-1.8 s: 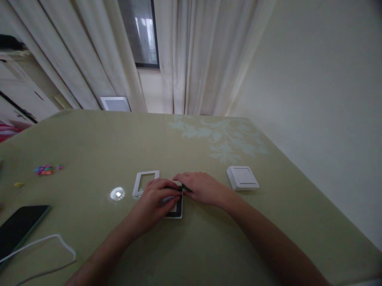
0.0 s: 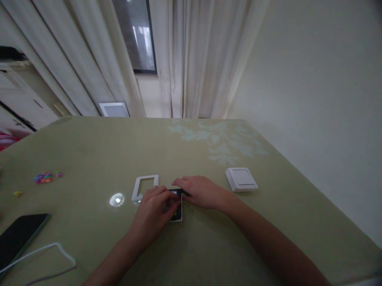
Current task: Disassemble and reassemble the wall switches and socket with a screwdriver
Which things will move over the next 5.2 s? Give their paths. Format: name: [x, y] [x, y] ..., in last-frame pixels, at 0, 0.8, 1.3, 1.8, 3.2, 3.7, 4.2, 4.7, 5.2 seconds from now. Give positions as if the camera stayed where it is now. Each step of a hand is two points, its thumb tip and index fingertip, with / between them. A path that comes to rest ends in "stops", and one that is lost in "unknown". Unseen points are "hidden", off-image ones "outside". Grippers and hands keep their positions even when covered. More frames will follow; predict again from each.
green-handled screwdriver: [185, 192] [187, 191] [219, 188] [200, 198] [195, 200] [186, 197] [193, 199] [187, 198] [197, 195]
wall socket with black rim: [171, 205] [172, 204] [177, 210] [181, 216] [182, 217] [183, 216] [182, 214] stops
left hand: [175, 201]/[176, 203] [180, 203]/[177, 210] [179, 197]/[185, 195] [183, 203]/[191, 200] [184, 203]/[192, 202] [183, 202]/[190, 203] [183, 200]/[190, 201] [183, 199]/[189, 202] [183, 198]/[187, 204]
right hand: [181, 197]/[176, 191] [182, 196]/[175, 187] [240, 147]/[241, 174] [203, 163]/[210, 184] [199, 165]/[207, 186] [185, 185]/[172, 184] [187, 187]/[181, 177] [188, 196]/[168, 181] [185, 194]/[179, 184]

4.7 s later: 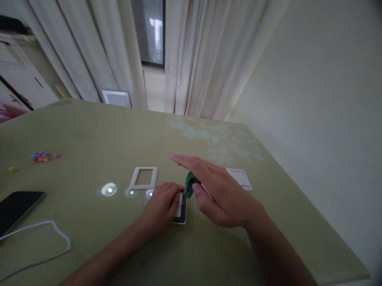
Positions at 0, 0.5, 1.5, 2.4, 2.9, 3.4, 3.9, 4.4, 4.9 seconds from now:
green-handled screwdriver: [189, 189] [198, 187] [200, 187] [188, 187] [191, 180] [193, 184] [191, 182] [188, 181] [187, 185]
left hand: [180, 193]/[185, 196] [180, 192]/[183, 198] [179, 192]/[183, 197] [179, 192]/[185, 194] [179, 192]/[185, 192] [177, 192]/[183, 192] [177, 191]/[182, 193] [176, 190]/[182, 191] [176, 188]/[182, 189]
right hand: [189, 187]/[171, 171] [187, 186]/[182, 175] [185, 181]/[186, 172] [185, 185]/[171, 167] [188, 178]/[183, 160] [183, 179]/[181, 169] [181, 182]/[179, 161] [183, 182]/[178, 161] [184, 187]/[177, 166]

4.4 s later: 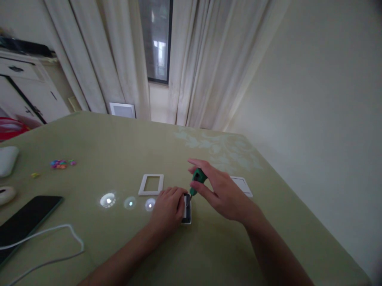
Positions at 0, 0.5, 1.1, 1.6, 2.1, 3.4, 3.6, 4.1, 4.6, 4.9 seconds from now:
green-handled screwdriver: [196, 184] [195, 188] [212, 169] [206, 176] [206, 177] [282, 180] [282, 169] [203, 174] [204, 173] [191, 175]
wall socket with black rim: [183, 208] [183, 208] [179, 208] [179, 208] [179, 208] [239, 184] stops
white square cover frame: [152, 184] [152, 184] [152, 184] [154, 180] [179, 206] [239, 183] stops
left hand: [182, 196]/[187, 197] [181, 195]/[187, 195] [175, 185]/[180, 179] [162, 191]/[161, 173] [177, 224]/[187, 196] [244, 195]/[238, 175] [239, 194]/[229, 169] [212, 214]/[212, 201] [156, 164]/[154, 177] [143, 163]/[146, 173]
right hand: [192, 185]/[187, 167] [192, 189]/[187, 171] [221, 170]/[229, 173] [209, 176]/[209, 175] [208, 177]/[208, 176] [275, 173]/[278, 173] [272, 173]/[270, 168] [206, 184]/[199, 180] [204, 185]/[197, 177] [193, 187]/[183, 181]

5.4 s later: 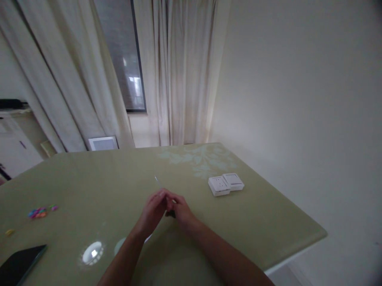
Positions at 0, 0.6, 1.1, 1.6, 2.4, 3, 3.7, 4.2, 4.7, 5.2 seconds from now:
green-handled screwdriver: [168, 208] [177, 191] [176, 191] [176, 191] [171, 196] [177, 197] stops
left hand: [164, 193]/[168, 200] [180, 200]/[178, 208] [186, 211]/[184, 210] [183, 213]/[185, 205] [181, 215]/[181, 199] [180, 217]/[186, 201] [178, 216]/[185, 199] [178, 215]/[183, 196] [177, 216]/[180, 196] [177, 216]/[180, 199]
right hand: [163, 206]/[163, 208] [176, 191]/[171, 188] [175, 192]/[171, 186] [179, 188]/[172, 184] [177, 192]/[162, 192] [178, 189]/[164, 203] [177, 189]/[165, 201] stops

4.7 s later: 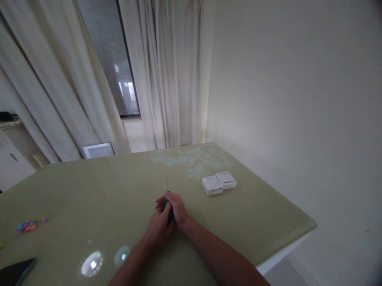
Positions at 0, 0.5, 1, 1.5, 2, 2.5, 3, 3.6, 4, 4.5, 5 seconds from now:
green-handled screwdriver: [168, 196] [169, 196] [169, 197] [204, 176] [237, 174] [201, 176] [231, 173] [232, 176] [196, 180] [185, 180] [195, 177]
wall socket with black rim: [212, 184] [212, 184] [212, 184] [212, 184] [211, 183] [173, 213] [175, 212] [175, 212] [174, 214] [170, 221] [170, 221]
white square cover frame: [212, 183] [212, 183] [212, 183] [212, 183] [211, 182] [169, 206] [154, 201] [138, 196] [136, 193] stops
white wall switch: [226, 180] [226, 180] [226, 180] [226, 180] [226, 180] [226, 180] [224, 179] [217, 179] [182, 189] [177, 190] [184, 189]
white square cover frame: [226, 178] [226, 178] [226, 178] [226, 178] [226, 178] [226, 178] [223, 178] [217, 178] [183, 188] [169, 187] [162, 186]
left hand: [171, 217]/[174, 198] [171, 217]/[174, 200] [171, 217]/[176, 206] [182, 214]/[187, 207] [214, 190]/[207, 178] [169, 212]/[164, 197] unknown
right hand: [166, 192]/[157, 203] [165, 191]/[158, 204] [165, 192]/[159, 208] [203, 168]/[191, 174] [229, 167]/[228, 167] [203, 169]/[190, 179] [216, 170]/[221, 166] [213, 178]/[221, 176] [179, 196]/[187, 182] [166, 201]/[175, 177] [177, 193]/[186, 178]

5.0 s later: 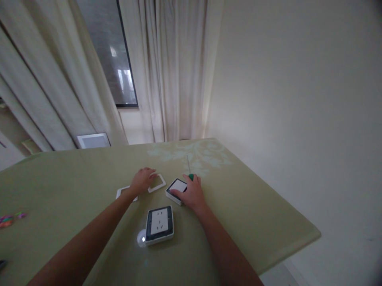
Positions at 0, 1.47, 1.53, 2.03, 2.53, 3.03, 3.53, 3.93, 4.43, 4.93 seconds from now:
green-handled screwdriver: [191, 176] [206, 171] [204, 172] [186, 179] [180, 196] [176, 197] [172, 205] [170, 199] [168, 201] [166, 197]
wall socket with black rim: [159, 224] [161, 216] [160, 214] [152, 205] [149, 203] [149, 202] [148, 203] [147, 202] stops
left hand: [158, 174]/[156, 170] [159, 233]/[163, 202] [158, 232]/[162, 202] [152, 217]/[151, 194] [150, 216]/[149, 192] [150, 215]/[148, 190] [150, 214]/[148, 190] [148, 211]/[148, 190] [147, 211]/[146, 189] [147, 209]/[146, 188]
right hand: [170, 192]/[182, 176] [193, 173]/[196, 169] [191, 173]/[196, 165] [162, 198]/[178, 174] [170, 196]/[171, 190] [168, 196]/[172, 197] [161, 203]/[168, 203] [159, 200]/[163, 200] [159, 202]/[172, 183] [162, 200]/[169, 189]

